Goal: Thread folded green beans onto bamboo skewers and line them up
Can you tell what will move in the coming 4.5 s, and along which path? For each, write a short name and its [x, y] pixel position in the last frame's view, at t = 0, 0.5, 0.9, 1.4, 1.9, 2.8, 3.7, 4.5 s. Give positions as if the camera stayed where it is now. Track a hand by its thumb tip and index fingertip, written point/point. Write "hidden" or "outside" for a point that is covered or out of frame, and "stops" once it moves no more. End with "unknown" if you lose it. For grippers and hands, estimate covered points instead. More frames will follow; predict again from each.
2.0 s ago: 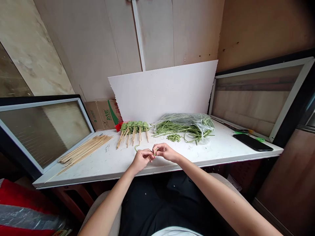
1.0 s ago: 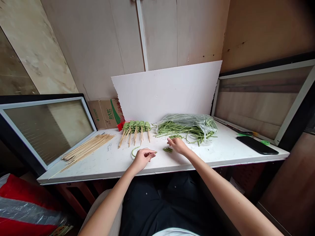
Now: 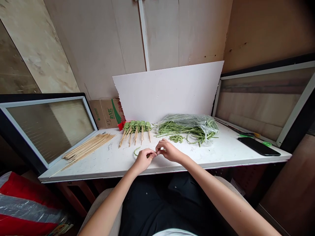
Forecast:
green bean: [143, 150] [154, 154] [155, 152] [152, 150] [153, 153] [152, 152] [150, 153] [154, 149]
left hand: [156, 154]/[157, 156] [159, 153]/[159, 158] [156, 149]/[156, 156] [155, 150]/[156, 146] [156, 152]/[155, 147] [155, 153]/[156, 153] [155, 150]/[156, 153] [156, 151]/[154, 146]
right hand: [157, 151]/[156, 154] [157, 152]/[157, 153] [157, 151]/[156, 151] [169, 142]/[170, 144] [173, 140]/[171, 144] [159, 151]/[158, 151] [158, 145]/[158, 146] [161, 141]/[156, 145]

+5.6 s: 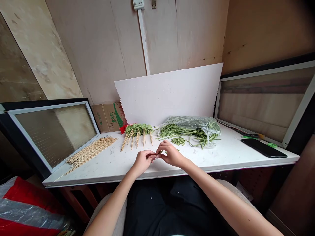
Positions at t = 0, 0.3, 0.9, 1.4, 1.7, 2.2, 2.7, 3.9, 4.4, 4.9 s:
green bean: [155, 155] [156, 156] [151, 155] [150, 156] [150, 157] [151, 157] [156, 156] [153, 157] [154, 161] [154, 165]
left hand: [156, 155]/[156, 158] [156, 156]/[157, 160] [156, 152]/[157, 155] [157, 154]/[157, 156] [158, 155]/[157, 157] [158, 155]/[158, 157] [157, 154]/[157, 148] [157, 153]/[158, 157] stops
right hand: [155, 155]/[156, 155] [159, 153]/[156, 156] [171, 142]/[174, 145] unknown

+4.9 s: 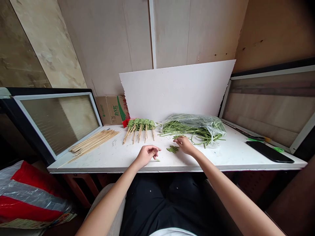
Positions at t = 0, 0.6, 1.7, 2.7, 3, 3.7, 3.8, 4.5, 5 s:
green bean: [156, 160] [154, 165] [156, 155] [156, 158] [157, 161] [153, 161] [153, 160] [155, 151] [158, 149]
left hand: [159, 148]/[160, 152] [161, 149]/[161, 147] [160, 151]/[160, 156] [162, 153]/[159, 160] [162, 151]/[161, 157] [162, 152]/[162, 155] [161, 152]/[161, 154] [158, 146]/[159, 148] [161, 149]/[160, 150]
right hand: [175, 140]/[174, 143] [157, 154]/[158, 152] [159, 150]/[159, 152] [158, 152]/[160, 154] [163, 142]/[163, 144] [178, 135]/[178, 145] [178, 134]/[177, 142] [162, 146]/[161, 145] [160, 148]/[160, 148]

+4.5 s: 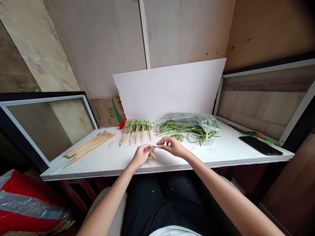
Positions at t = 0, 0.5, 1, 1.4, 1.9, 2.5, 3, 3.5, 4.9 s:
green bean: [152, 151] [154, 149] [155, 154] [154, 152] [154, 152] [155, 146] [154, 150] [155, 151] [153, 156]
left hand: [155, 147]/[155, 148] [157, 149]/[157, 150] [159, 152]/[157, 158] [154, 146]/[153, 148] [154, 146]/[153, 149] [155, 145]/[153, 146] [156, 148]/[155, 152] [158, 149]/[156, 154] [160, 154]/[160, 156]
right hand: [158, 146]/[157, 145] [156, 148]/[157, 148] [155, 150]/[156, 152] [171, 139]/[173, 141] [169, 142]/[170, 143] [158, 147]/[158, 147] [155, 151]/[156, 152] [158, 151]/[159, 152] [180, 145]/[178, 144]

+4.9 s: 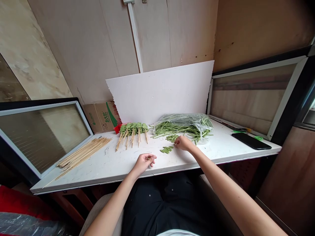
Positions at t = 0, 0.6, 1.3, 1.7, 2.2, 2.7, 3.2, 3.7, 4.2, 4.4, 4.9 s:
green bean: [149, 159] [148, 157] [153, 155] [154, 148] [156, 145] [156, 146] [155, 146] [155, 147] [154, 148] stops
bamboo skewer: hidden hidden hidden hidden hidden hidden hidden hidden hidden [73, 164] [78, 148]
left hand: [156, 156]/[156, 159] [153, 153]/[155, 157] [154, 154]/[152, 149] [130, 147]/[130, 148] [74, 168]/[75, 165] [74, 171]/[73, 169] [71, 173]/[73, 170] [70, 173]/[72, 171] [71, 176]/[72, 171] [69, 176]/[68, 169] [72, 159]/[76, 150]
right hand: [176, 146]/[174, 145] [171, 143]/[169, 145] [151, 158]/[151, 158] [156, 148]/[156, 150] [157, 146]/[158, 146] [156, 147]/[158, 147] [157, 147]/[158, 148] [156, 147]/[158, 148] [156, 148]/[157, 148] stops

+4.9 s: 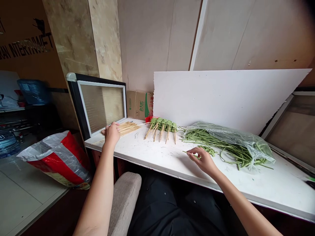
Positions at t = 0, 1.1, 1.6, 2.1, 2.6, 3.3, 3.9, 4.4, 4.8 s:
green bean: [186, 152] [184, 148] [180, 153] [198, 140] [211, 136] [208, 136] stops
bamboo skewer: [121, 125] [176, 142] [180, 149] [180, 134] [185, 140] [183, 141] [183, 141] stops
left hand: [115, 132]/[119, 126] [167, 134]/[166, 131] [183, 148]/[182, 149] [179, 142]/[179, 144] [177, 142]/[178, 143] [178, 143]/[178, 145] stops
right hand: [188, 153]/[187, 154] [188, 150]/[186, 151] [183, 155]/[181, 154] [199, 143]/[196, 139] [213, 138]/[207, 138] [211, 138]/[203, 139] stops

